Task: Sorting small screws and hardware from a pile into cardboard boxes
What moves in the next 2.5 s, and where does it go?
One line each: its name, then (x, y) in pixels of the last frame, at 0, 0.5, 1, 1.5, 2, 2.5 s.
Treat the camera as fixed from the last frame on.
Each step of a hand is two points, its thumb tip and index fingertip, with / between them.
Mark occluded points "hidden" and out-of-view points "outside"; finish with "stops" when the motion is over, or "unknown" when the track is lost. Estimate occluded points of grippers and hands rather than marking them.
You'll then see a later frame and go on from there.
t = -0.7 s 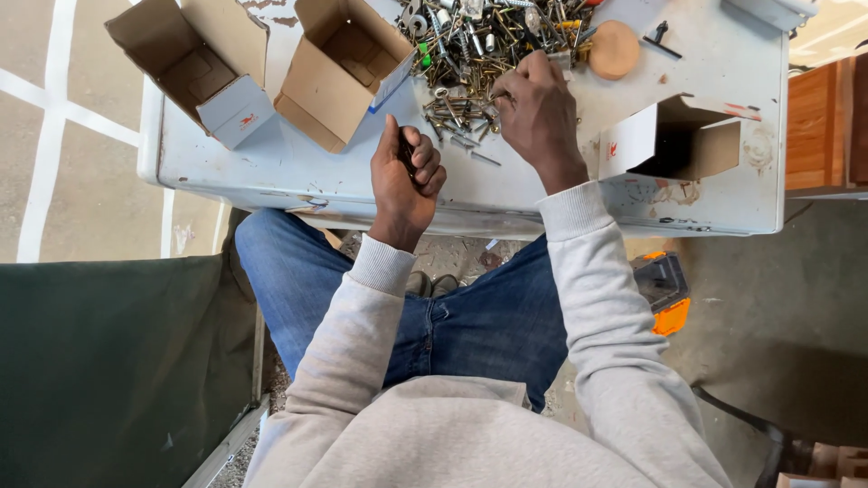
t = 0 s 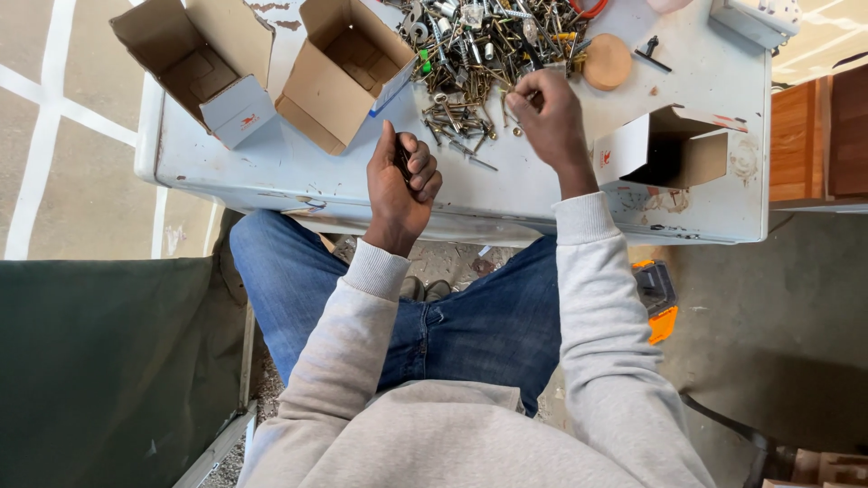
single brass screw: (505, 110) (516, 93) hidden hidden hidden hidden
left hand: (386, 123)/(410, 149) (380, 127)/(404, 143) (372, 133)/(407, 110) (372, 130)/(403, 126) (353, 130)/(386, 159) (362, 131)/(393, 168)
right hand: (513, 96)/(519, 95) (525, 90)/(522, 79) (403, 135)/(401, 126) (388, 162)/(392, 145) (424, 184)/(435, 186) (491, 106)/(508, 87)

